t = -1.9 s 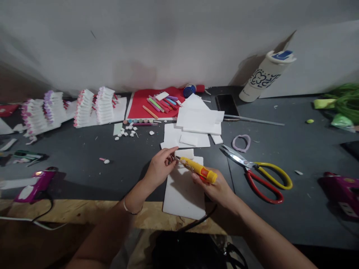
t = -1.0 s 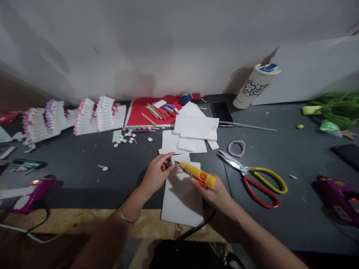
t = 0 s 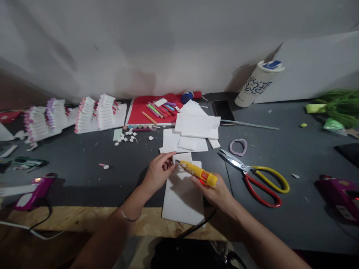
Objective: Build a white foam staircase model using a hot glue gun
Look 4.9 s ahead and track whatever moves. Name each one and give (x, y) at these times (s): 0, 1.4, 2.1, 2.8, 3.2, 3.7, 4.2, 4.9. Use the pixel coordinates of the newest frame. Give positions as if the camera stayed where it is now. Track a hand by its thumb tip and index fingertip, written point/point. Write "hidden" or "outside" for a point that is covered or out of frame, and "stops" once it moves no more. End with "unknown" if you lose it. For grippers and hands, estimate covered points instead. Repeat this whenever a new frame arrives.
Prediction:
yellow hot glue gun: (199, 173) (205, 169) (216, 162) (222, 157) (219, 156) stops
white foam staircase model: (182, 159) (177, 156) (177, 160) (185, 172) stops
small white foam rectangle: (167, 150) (167, 150) (167, 150) (168, 150) (174, 154) (186, 162) stops
left hand: (174, 165)/(177, 154) (170, 162)/(172, 151) (170, 164)/(170, 151) (164, 157)/(164, 147) (169, 162)/(170, 152) (178, 169)/(182, 158) stops
right hand: (190, 178)/(201, 189) (195, 174)/(204, 185) (205, 163)/(208, 177) (215, 155)/(210, 163) (215, 152)/(210, 162) (216, 149)/(210, 163) stops

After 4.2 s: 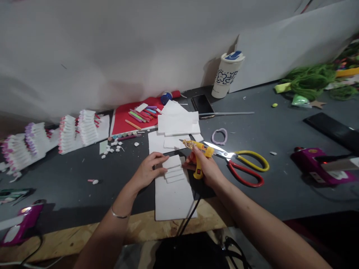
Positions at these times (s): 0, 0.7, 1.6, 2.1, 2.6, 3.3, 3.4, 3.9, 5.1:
yellow hot glue gun: (200, 150) (199, 150) (195, 154) (195, 154) (195, 153) (197, 151) (197, 151) (190, 155) (190, 155)
left hand: (166, 169)/(170, 159) (166, 169)/(170, 159) (167, 168)/(170, 158) (168, 169)/(170, 157) (167, 165)/(170, 156) (167, 165)/(170, 156) (167, 165)/(170, 156) (167, 167)/(170, 157) (171, 177)/(174, 167)
right hand: (193, 145)/(192, 159) (193, 145)/(192, 159) (188, 151)/(190, 165) (187, 151)/(190, 164) (188, 151)/(190, 165) (185, 153)/(187, 156) (182, 159)/(188, 159) (183, 168)/(186, 164) (182, 167)/(185, 165)

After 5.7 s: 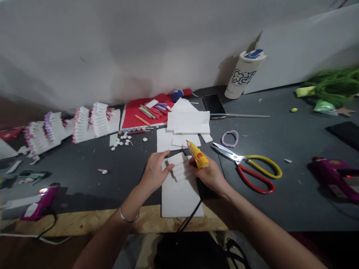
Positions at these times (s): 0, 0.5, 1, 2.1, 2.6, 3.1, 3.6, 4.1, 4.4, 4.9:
yellow hot glue gun: (197, 155) (203, 150) (205, 152) (211, 153) (205, 159) (192, 172) (197, 169) (202, 162) (198, 167) (187, 174)
white foam staircase model: (180, 167) (180, 175) (179, 177) (178, 176) (178, 176) (178, 176) (178, 176) (178, 176) (178, 178) (174, 167)
small white foam rectangle: (176, 159) (177, 166) (176, 168) (175, 168) (175, 168) (175, 168) (175, 168) (175, 168) (175, 170) (174, 159)
small white foam rectangle: (179, 140) (179, 140) (179, 140) (179, 146) (164, 149) (167, 152) (166, 151) (161, 153) (158, 152) (158, 152)
left hand: (172, 164)/(171, 152) (174, 173)/(175, 161) (178, 195)/(181, 188) (176, 152)/(179, 144) (164, 154)/(162, 144) (166, 156)/(163, 144) (167, 156)/(164, 146) (168, 165)/(163, 152) (173, 180)/(171, 167) (169, 167)/(169, 156)
right hand: (190, 166)/(192, 164) (191, 160)/(195, 160) (191, 158)/(197, 161) (199, 156)/(197, 157) (196, 164)/(192, 168) (185, 180)/(186, 183) (189, 177)/(188, 180) (194, 168)/(196, 174) (190, 173)/(191, 177) (182, 183)/(191, 187)

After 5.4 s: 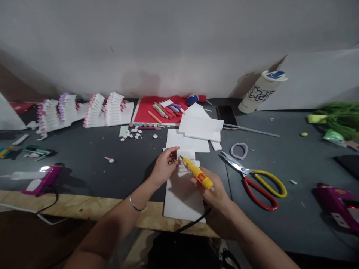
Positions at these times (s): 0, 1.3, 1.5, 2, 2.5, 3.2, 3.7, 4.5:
yellow hot glue gun: (197, 173) (196, 173) (196, 173) (197, 173) (198, 173) (200, 171) (202, 170) (207, 167)
white foam staircase model: (186, 160) (187, 160) (187, 160) (186, 160) (185, 159) (182, 157) (182, 155) (179, 152)
small white foam rectangle: (187, 153) (187, 154) (187, 154) (187, 154) (186, 153) (183, 153) (181, 151) (179, 149)
left hand: (179, 162)/(179, 149) (179, 163)/(182, 149) (178, 162)/(182, 150) (179, 161)/(180, 149) (179, 160)/(179, 149) (177, 160)/(176, 147) (176, 159)/(174, 147) (174, 158)/(171, 146)
right hand: (191, 178)/(197, 184) (188, 179)/(196, 185) (188, 179)/(195, 185) (189, 179)/(197, 186) (190, 178)/(197, 185) (192, 176)/(196, 182) (194, 174)/(201, 183) (198, 171)/(206, 183)

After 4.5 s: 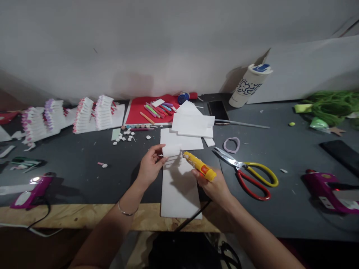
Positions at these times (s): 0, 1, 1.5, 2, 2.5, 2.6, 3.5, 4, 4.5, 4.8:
yellow hot glue gun: (200, 166) (192, 176) (202, 169) (211, 160) stops
white foam staircase model: (172, 153) (179, 160) (173, 155) (182, 170) stops
small white foam rectangle: (172, 150) (178, 155) (172, 151) (181, 162) stops
small white foam rectangle: (163, 151) (163, 151) (163, 151) (163, 151) (166, 150) (166, 150) (180, 156) stops
left hand: (168, 159)/(164, 147) (171, 165)/(172, 151) (169, 160)/(165, 148) (175, 168)/(172, 159) (161, 156)/(163, 148) (162, 156)/(163, 147) (176, 162)/(178, 153) stops
right hand: (191, 171)/(200, 182) (184, 180)/(192, 190) (193, 173)/(200, 184) (203, 162)/(201, 169) unknown

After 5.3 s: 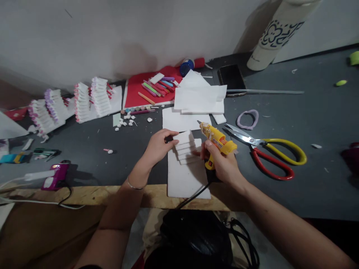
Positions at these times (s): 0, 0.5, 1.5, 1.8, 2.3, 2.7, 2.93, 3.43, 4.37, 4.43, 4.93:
yellow hot glue gun: (217, 139) (219, 139) (224, 138) (231, 138) (232, 137) (217, 141) (216, 140) (217, 143) (218, 142) stops
white foam staircase model: (187, 149) (187, 149) (187, 149) (186, 148) (179, 154) (165, 154) (164, 155) stops
small white foam rectangle: (186, 146) (186, 146) (186, 146) (185, 144) (179, 149) (165, 151) (165, 151) hidden hidden hidden hidden
small white foam rectangle: (183, 138) (183, 138) (182, 138) (184, 138) (179, 144) (164, 144) stops
left hand: (177, 142)/(179, 135) (177, 141)/(179, 136) (170, 141)/(168, 141) (186, 165)/(186, 161) (177, 173)/(178, 170) (166, 172)/(167, 171) (160, 159)/(159, 159) (188, 118)/(187, 100) (122, 121)/(117, 121) (122, 122)/(119, 122) (117, 111)/(113, 104)

